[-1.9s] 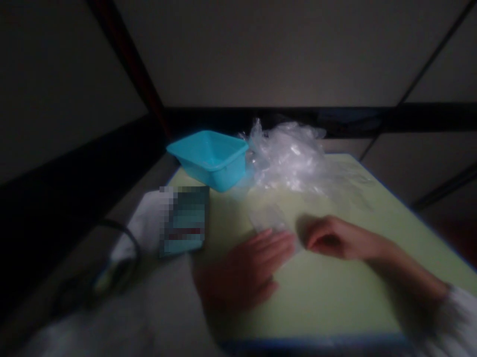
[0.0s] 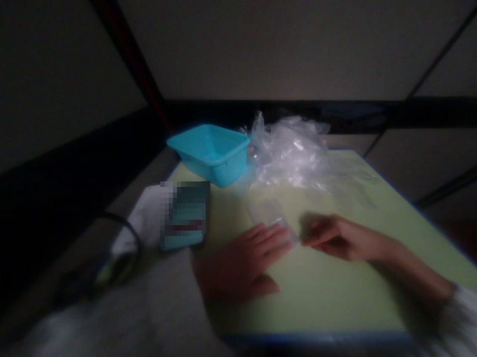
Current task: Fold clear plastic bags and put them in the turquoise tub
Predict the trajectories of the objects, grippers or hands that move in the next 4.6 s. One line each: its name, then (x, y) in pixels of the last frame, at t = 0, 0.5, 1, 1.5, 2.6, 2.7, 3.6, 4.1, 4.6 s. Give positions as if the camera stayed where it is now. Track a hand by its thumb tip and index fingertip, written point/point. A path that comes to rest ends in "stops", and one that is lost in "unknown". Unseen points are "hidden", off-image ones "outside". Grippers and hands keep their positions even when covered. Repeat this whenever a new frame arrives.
folded clear plastic bag: (272, 222) (272, 221) (271, 222) (271, 222) (281, 233) (280, 233) (279, 225) (275, 236) (278, 234)
left hand: (284, 297)/(295, 247) (283, 304)/(295, 249) (280, 305)/(297, 251) (281, 304)/(295, 251) (287, 302)/(302, 262) (296, 325)/(309, 275) (298, 348)/(307, 282) (294, 340)/(311, 279) (293, 338)/(312, 280)
right hand: (314, 250)/(302, 256) (316, 249)/(307, 259) (313, 251)/(297, 252) (312, 254)/(297, 254) (325, 259)/(313, 269) (325, 242)/(309, 249) (284, 277)/(258, 248) (280, 253)/(258, 223) (276, 233)/(259, 208)

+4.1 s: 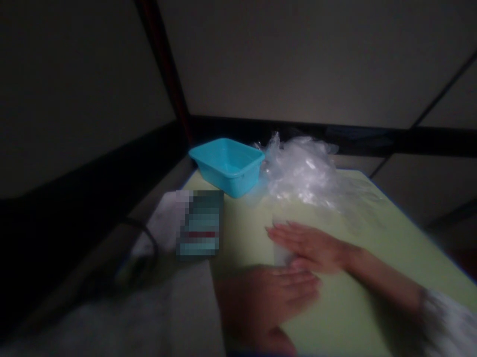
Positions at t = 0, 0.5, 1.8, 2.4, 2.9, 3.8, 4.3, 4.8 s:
folded clear plastic bag: (287, 250) (290, 248) (292, 250) (292, 251) (291, 250) (293, 244) (292, 236) (292, 239)
left hand: outside/(323, 299) outside/(324, 299) (270, 237)/(278, 245) (271, 243)/(279, 252) (272, 245)/(279, 248) (276, 250)/(278, 257) (273, 244)/(277, 232) (272, 245)/(273, 217)
right hand: (291, 268)/(270, 235) (286, 248)/(270, 221) (308, 249)/(295, 242) (312, 292)/(325, 294) (306, 287)/(316, 296) (306, 267)/(307, 268) (300, 240)/(306, 247) (303, 242)/(309, 231)

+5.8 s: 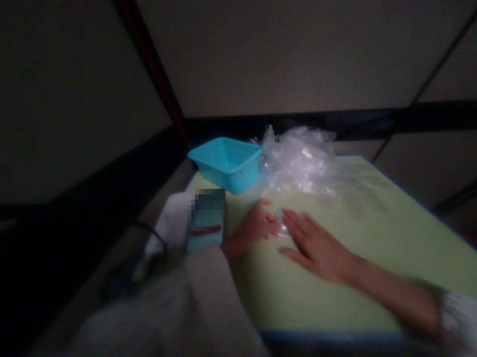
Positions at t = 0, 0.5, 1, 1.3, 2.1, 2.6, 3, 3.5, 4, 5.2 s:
left hand: (278, 228)/(273, 207) (287, 233)/(295, 216) (295, 252)/(291, 221) (296, 253)/(293, 222) (299, 257)/(287, 221) (299, 260)/(289, 220) (300, 261)/(286, 218) (297, 258)/(283, 215) (297, 258)/(286, 219) (285, 251)/(288, 218)
right hand: (283, 256)/(281, 219) (285, 251)/(286, 214) (285, 255)/(287, 216) (286, 255)/(286, 215) (285, 251)/(286, 214) (284, 252)/(285, 215) (287, 254)/(290, 214) (290, 254)/(292, 215) (291, 254)/(293, 215) (306, 241)/(300, 234)

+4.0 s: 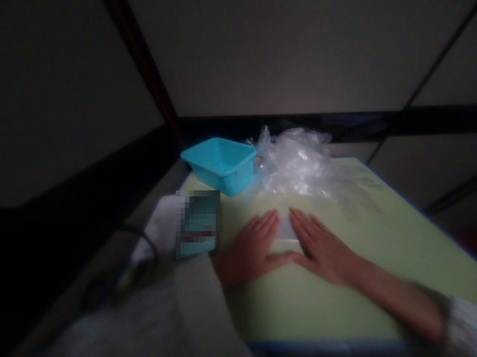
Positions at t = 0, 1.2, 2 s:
left hand: (293, 263)/(282, 222) (280, 256)/(284, 221) (279, 238)/(278, 242)
right hand: (287, 259)/(289, 218) (303, 245)/(296, 238) (309, 220)/(312, 225)

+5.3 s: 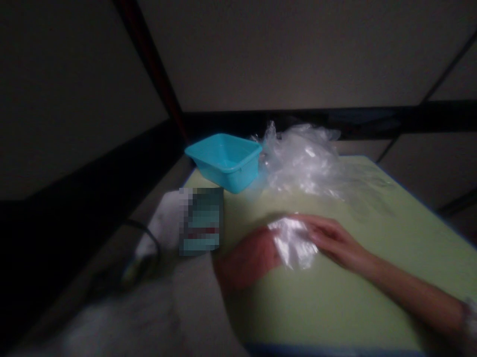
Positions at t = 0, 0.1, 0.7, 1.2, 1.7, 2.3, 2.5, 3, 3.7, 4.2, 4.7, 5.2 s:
folded clear plastic bag: (294, 243) (294, 245) (295, 236) (304, 226) (308, 221) (311, 218) (325, 214) (351, 187) (294, 202) (292, 215) (291, 220) (291, 220)
turquoise plastic tub: (225, 161) (225, 161) (225, 161) (225, 161) (225, 161) (226, 156) (228, 152) (307, 205) (318, 228) stops
right hand: (308, 238)/(291, 219) (307, 239)/(291, 223) (306, 236)/(293, 214) (310, 225)/(304, 203) (315, 219)/(307, 203) (318, 216)/(310, 202) (332, 209)/(322, 192) (354, 174)/(341, 157) (311, 193)/(284, 182) (302, 225)/(278, 194) (321, 246)/(307, 237) (312, 228)/(303, 226)

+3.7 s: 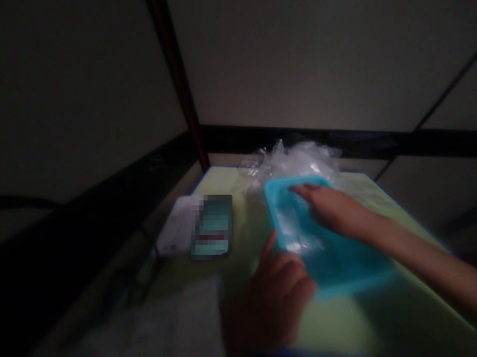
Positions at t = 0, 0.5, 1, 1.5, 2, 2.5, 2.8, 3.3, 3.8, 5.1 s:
folded clear plastic bag: (300, 213) (297, 225) (296, 230) (296, 231) (295, 231) (294, 229) (267, 193) hidden hidden hidden
turquoise plastic tub: (326, 238) (326, 240) (327, 241) (326, 241) (326, 241) (323, 237) (278, 188) (236, 169) stops
left hand: (308, 287)/(313, 295) (309, 286)/(313, 296) (306, 288)/(314, 297) (304, 288)/(313, 296) (307, 288)/(314, 297) (301, 283)/(310, 291) (272, 226)/(275, 224) (243, 184)/(243, 180) (252, 196)/(258, 186) (285, 252)/(277, 206)
right hand: (316, 206)/(291, 194) (307, 236)/(285, 205) (324, 257)/(310, 247) (315, 239)/(307, 237) (321, 237)/(297, 240) (322, 214)/(298, 215) (361, 182)/(354, 176) (325, 216)/(317, 215) (317, 205)/(304, 185) (325, 211)/(320, 199)

